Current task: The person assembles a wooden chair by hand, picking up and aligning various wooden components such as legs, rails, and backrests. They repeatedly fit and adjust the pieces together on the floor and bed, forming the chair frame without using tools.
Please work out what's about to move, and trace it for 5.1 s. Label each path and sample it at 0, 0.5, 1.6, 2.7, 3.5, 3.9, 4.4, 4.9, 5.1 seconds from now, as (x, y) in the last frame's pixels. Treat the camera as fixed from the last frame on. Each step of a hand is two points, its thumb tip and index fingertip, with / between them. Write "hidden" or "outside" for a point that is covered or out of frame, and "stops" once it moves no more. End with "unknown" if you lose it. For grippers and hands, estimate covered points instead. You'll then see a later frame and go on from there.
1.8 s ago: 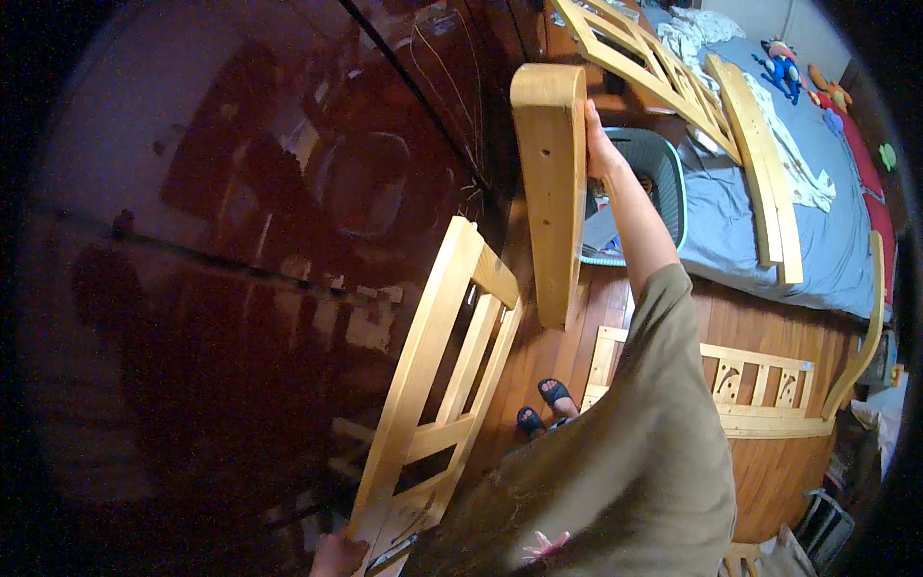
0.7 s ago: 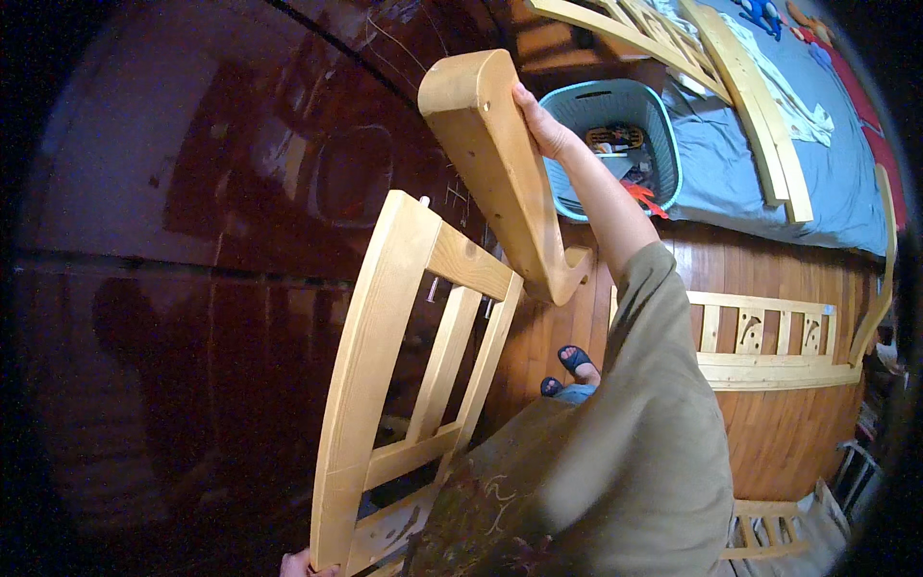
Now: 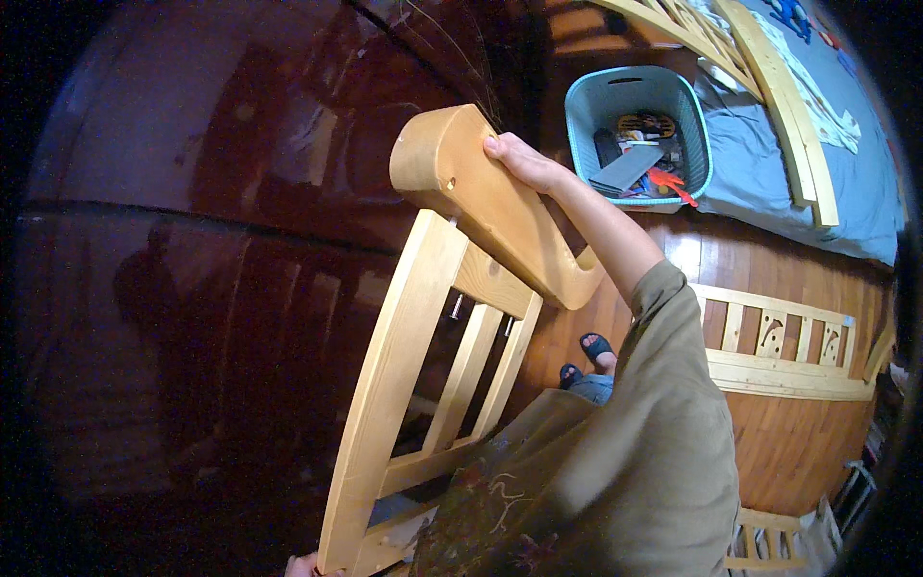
curved wooden post: (490, 205) (499, 201) (493, 209) (482, 202) (483, 199) (474, 202) (468, 197) (487, 203) (495, 211)
slatted wooden headboard panel: (421, 404) (429, 404) (425, 406) (419, 398) (420, 398) (412, 407) (405, 409) (382, 404) (380, 406)
left hand: (326, 574)/(329, 560) outside/(337, 568) outside outside/(345, 574) outside outside outside/(323, 568) (301, 565)/(306, 549) (297, 561)/(303, 544)
right hand: (478, 141)/(470, 168) (491, 134)/(477, 165) (470, 142)/(464, 168) (458, 132)/(451, 159) (465, 129)/(456, 152) (447, 130)/(441, 152) (441, 134)/(437, 159) (462, 108)/(434, 135) (458, 101)/(426, 134)

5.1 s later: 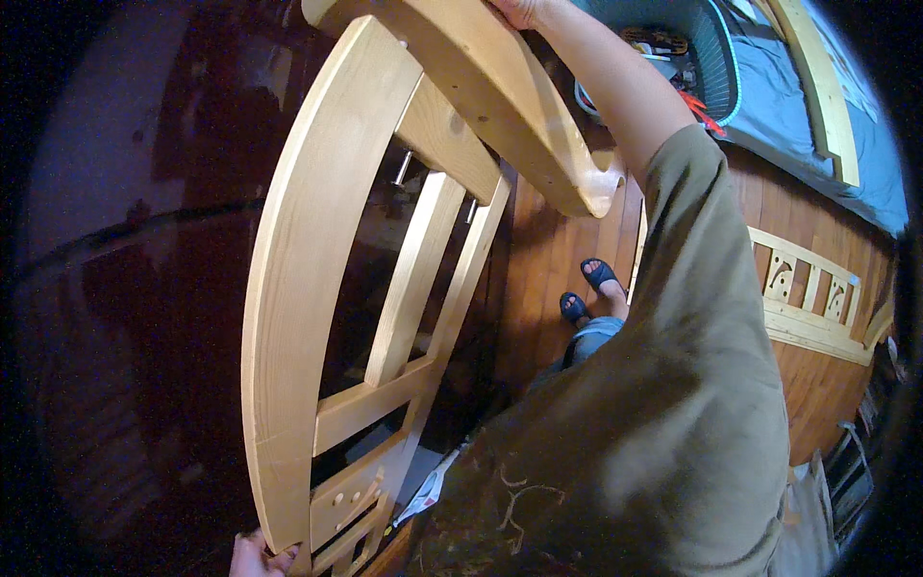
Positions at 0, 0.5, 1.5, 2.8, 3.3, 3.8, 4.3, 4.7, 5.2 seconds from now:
curved wooden post: (490, 87) (466, 69) (474, 64) (447, 45) (444, 56) (446, 63) (441, 81) (438, 82) (434, 71)
slatted wooden headboard panel: (353, 353) (349, 347) (356, 352) (418, 401) (381, 445) (388, 470) (407, 484) (394, 479) (389, 466)
left hand: (278, 558)/(282, 536) (251, 554)/(264, 521) (279, 557)/(280, 537) outside (334, 572)/(321, 564) (327, 570)/(311, 570) outside (325, 557)/(306, 560) (316, 540)/(297, 549)
right hand: outside outside outside outside/(420, 24) outside/(391, 20) outside/(385, 31) (355, 0)/(370, 43) outside/(371, 43) outside/(365, 33)

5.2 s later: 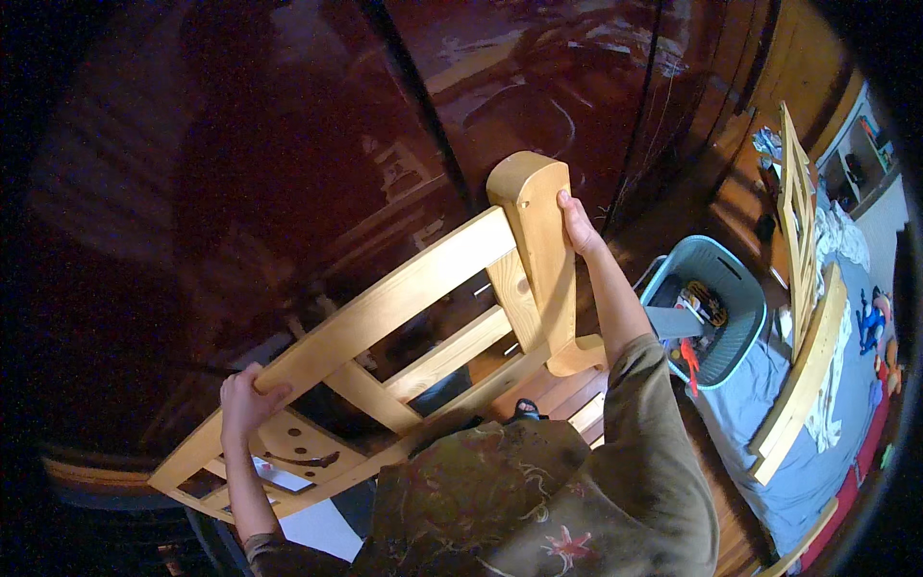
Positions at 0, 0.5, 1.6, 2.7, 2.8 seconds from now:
left hand: (285, 390)/(265, 385) (285, 390)/(266, 384) (409, 357)/(401, 341) (490, 293)/(484, 285) (488, 293)/(483, 286)

